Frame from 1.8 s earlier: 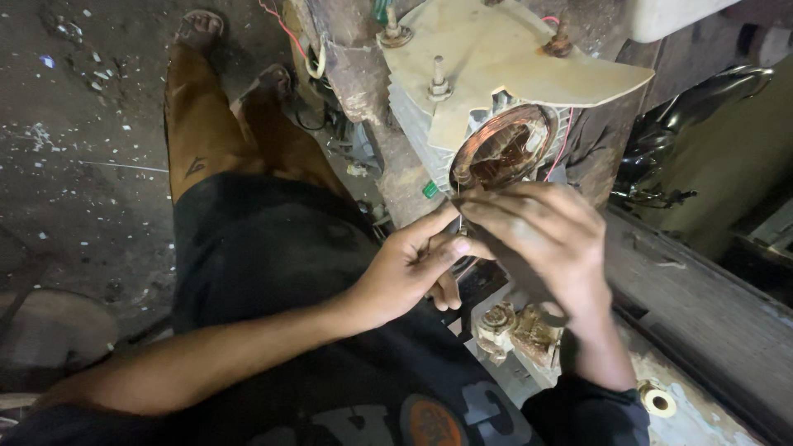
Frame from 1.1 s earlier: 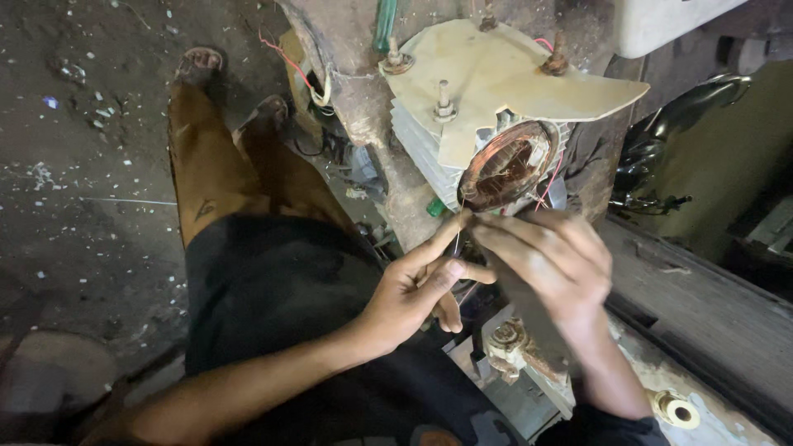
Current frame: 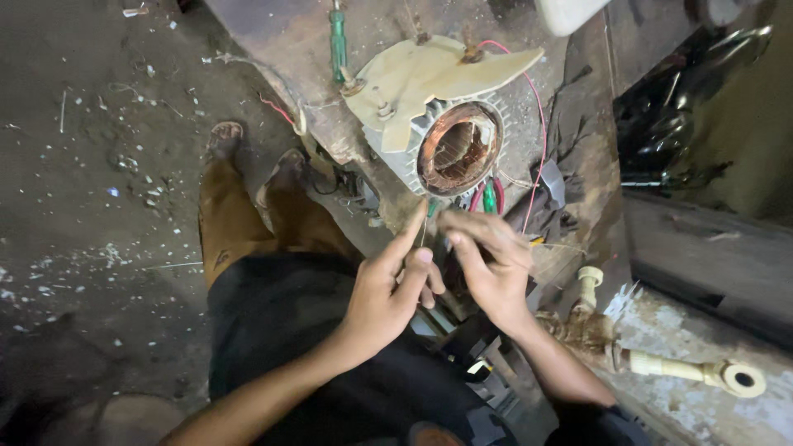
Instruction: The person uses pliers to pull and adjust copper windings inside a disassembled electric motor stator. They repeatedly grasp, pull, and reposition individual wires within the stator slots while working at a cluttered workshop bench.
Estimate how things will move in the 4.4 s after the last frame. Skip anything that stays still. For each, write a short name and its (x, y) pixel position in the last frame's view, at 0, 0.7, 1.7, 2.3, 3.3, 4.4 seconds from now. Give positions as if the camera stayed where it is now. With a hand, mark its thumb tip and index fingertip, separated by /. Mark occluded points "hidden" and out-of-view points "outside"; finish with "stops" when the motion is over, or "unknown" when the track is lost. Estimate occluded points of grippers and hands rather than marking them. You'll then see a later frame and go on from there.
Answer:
dark flat hacksaw blade: (488, 244) (486, 256) (472, 206) stops
left hand: (428, 255)/(421, 201) (386, 216)/(418, 191) (365, 166)/(402, 152) (428, 165)/(461, 132) (500, 140)/(527, 110) (438, 192)/(457, 161)
right hand: (454, 227)/(449, 210) (462, 238)/(459, 223) (408, 186)/(424, 179) (511, 266)/(496, 267) (560, 196)/(566, 196) (452, 184)/(464, 168)

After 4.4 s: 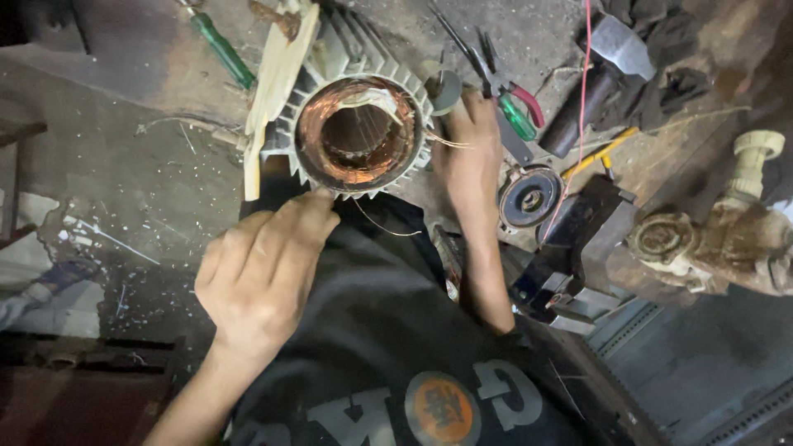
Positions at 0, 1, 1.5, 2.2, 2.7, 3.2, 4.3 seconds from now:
black-handled cutting pliers: hidden (486, 143) (455, 157) (308, 268) (279, 262) (383, 235) (449, 175)
left hand: (329, 220)/(323, 189) (321, 205)/(340, 190) (302, 212)/(315, 201) (256, 220)/(258, 204) (244, 218)/(250, 202) (249, 226)/(255, 213) (303, 215)/(279, 205)
right hand: (441, 130)/(446, 106) (477, 174)/(506, 155) (446, 179)/(471, 176) (291, 264)/(317, 264) (250, 254)/(297, 267) (365, 224)/(385, 228) (528, 134)/(542, 130)

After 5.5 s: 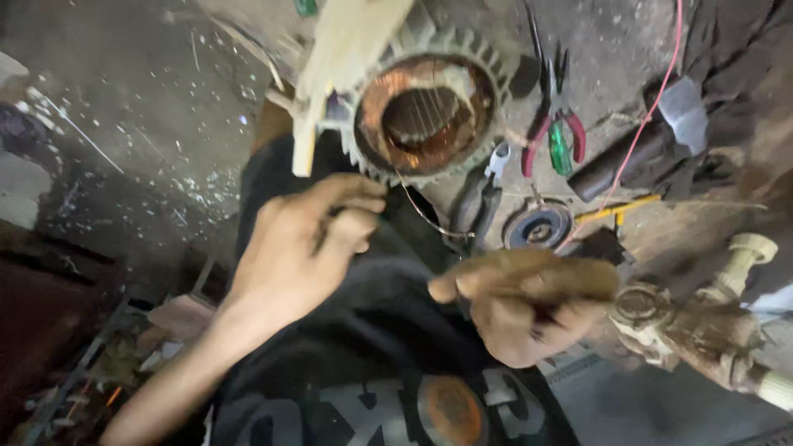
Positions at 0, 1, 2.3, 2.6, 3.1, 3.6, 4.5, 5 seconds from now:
dark flat hacksaw blade: hidden (456, 207) (383, 293) (370, 291) (382, 274) (406, 239) (492, 201) (486, 166)
left hand: (358, 212)/(373, 192) (350, 190)/(342, 141) (329, 201)/(350, 161) (334, 199)/(353, 158) (340, 203)/(352, 159) (341, 201)/(351, 155) (315, 198)/(328, 172) (346, 184)/(341, 163)
right hand: (501, 304)/(528, 276) (397, 179)/(394, 153) (341, 223)/(340, 198) (327, 220)/(328, 184) (360, 207)/(359, 185) (363, 222)/(357, 206) (447, 175)/(458, 148) (446, 131)/(453, 112)

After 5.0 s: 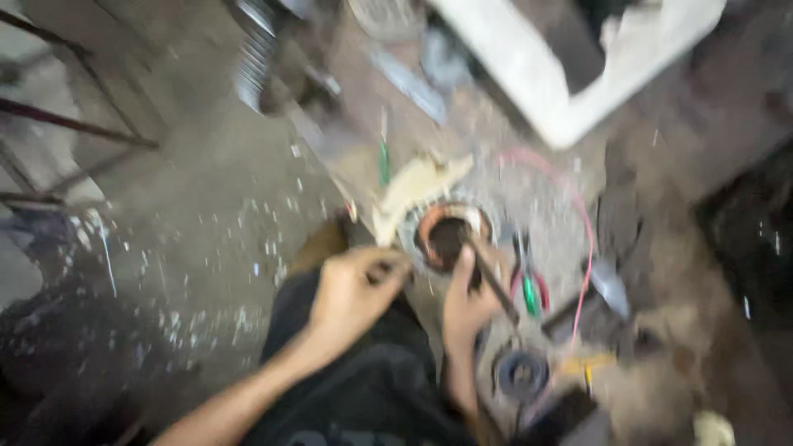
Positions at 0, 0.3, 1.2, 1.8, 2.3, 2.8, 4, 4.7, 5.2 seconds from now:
dark flat hacksaw blade: (492, 279) (482, 263) hidden hidden hidden (455, 291) (449, 246) (474, 270) (494, 290)
left hand: (402, 269)/(401, 256) (411, 262)/(412, 253) (406, 251)/(399, 240) (394, 264)/(388, 252) (384, 266)/(382, 256) (384, 266)/(383, 257) (396, 286)/(392, 277) (408, 270)/(401, 250) (387, 282)/(392, 254)

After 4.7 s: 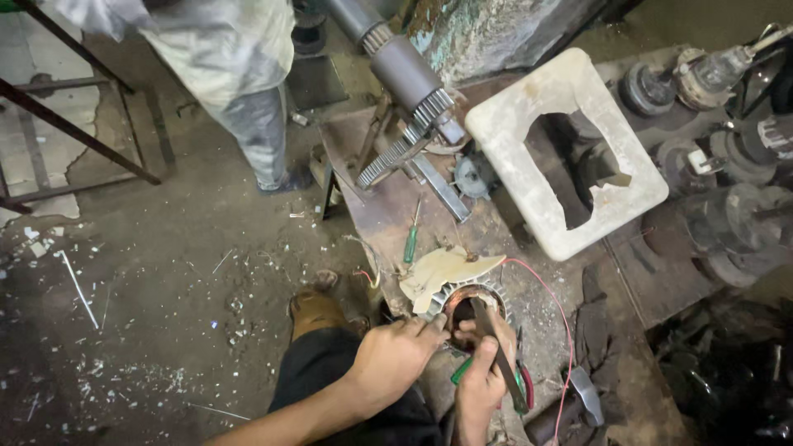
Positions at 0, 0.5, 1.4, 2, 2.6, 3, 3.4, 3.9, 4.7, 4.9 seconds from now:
dark flat hacksaw blade: (498, 353) (513, 374) (450, 393) (454, 388) (480, 405) (470, 406) (445, 407) (415, 389) (404, 391) (500, 429)
left hand: (440, 344)/(436, 325) (425, 351)/(432, 327) (420, 341)/(426, 333) (423, 354)/(434, 328) (422, 350)/(453, 329) (446, 332)/(444, 331) (423, 326)/(414, 337) (410, 319)/(406, 328) (407, 325)/(412, 326) (398, 337)/(420, 307)
right hand: (490, 337)/(486, 313) (497, 367)/(491, 346) (437, 365)/(449, 339) (446, 377)/(437, 360) (474, 391)/(460, 369) (466, 385)/(464, 366) (437, 378)/(440, 362) (408, 350)/(425, 338) (400, 364)/(409, 350) (487, 403)/(483, 391)

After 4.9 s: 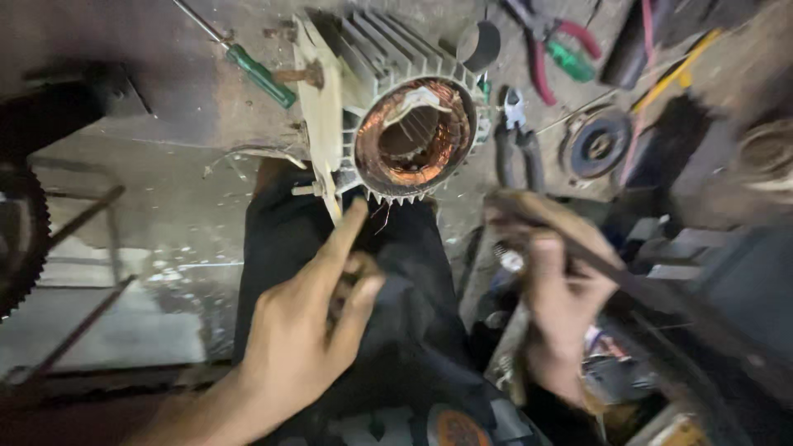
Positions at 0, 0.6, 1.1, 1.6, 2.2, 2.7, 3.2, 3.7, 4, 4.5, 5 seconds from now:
dark flat hacksaw blade: (572, 248) (466, 195) (489, 212) (523, 240) (578, 54) (511, 114) (521, 206) (526, 169) (533, 206) (526, 166) hidden
left hand: (372, 280)/(357, 212) (379, 236)/(432, 201) (400, 242)/(440, 170) (443, 192)/(447, 156) (495, 196)/(453, 145) (467, 179)/(454, 136) (468, 183)/(467, 138) (465, 187)/(449, 138) (470, 181)/(460, 132) (464, 184)/(454, 136) (451, 131)/(432, 90)
right hand: (536, 233)/(523, 200) (442, 184)/(394, 166) (448, 184)/(428, 162) (484, 206)/(461, 175) (493, 136)/(456, 132) (464, 153)/(431, 143) (464, 205)/(422, 193) (456, 169)/(418, 173) (477, 193)/(434, 190) (482, 176)/(446, 179) (474, 156)/(444, 161)

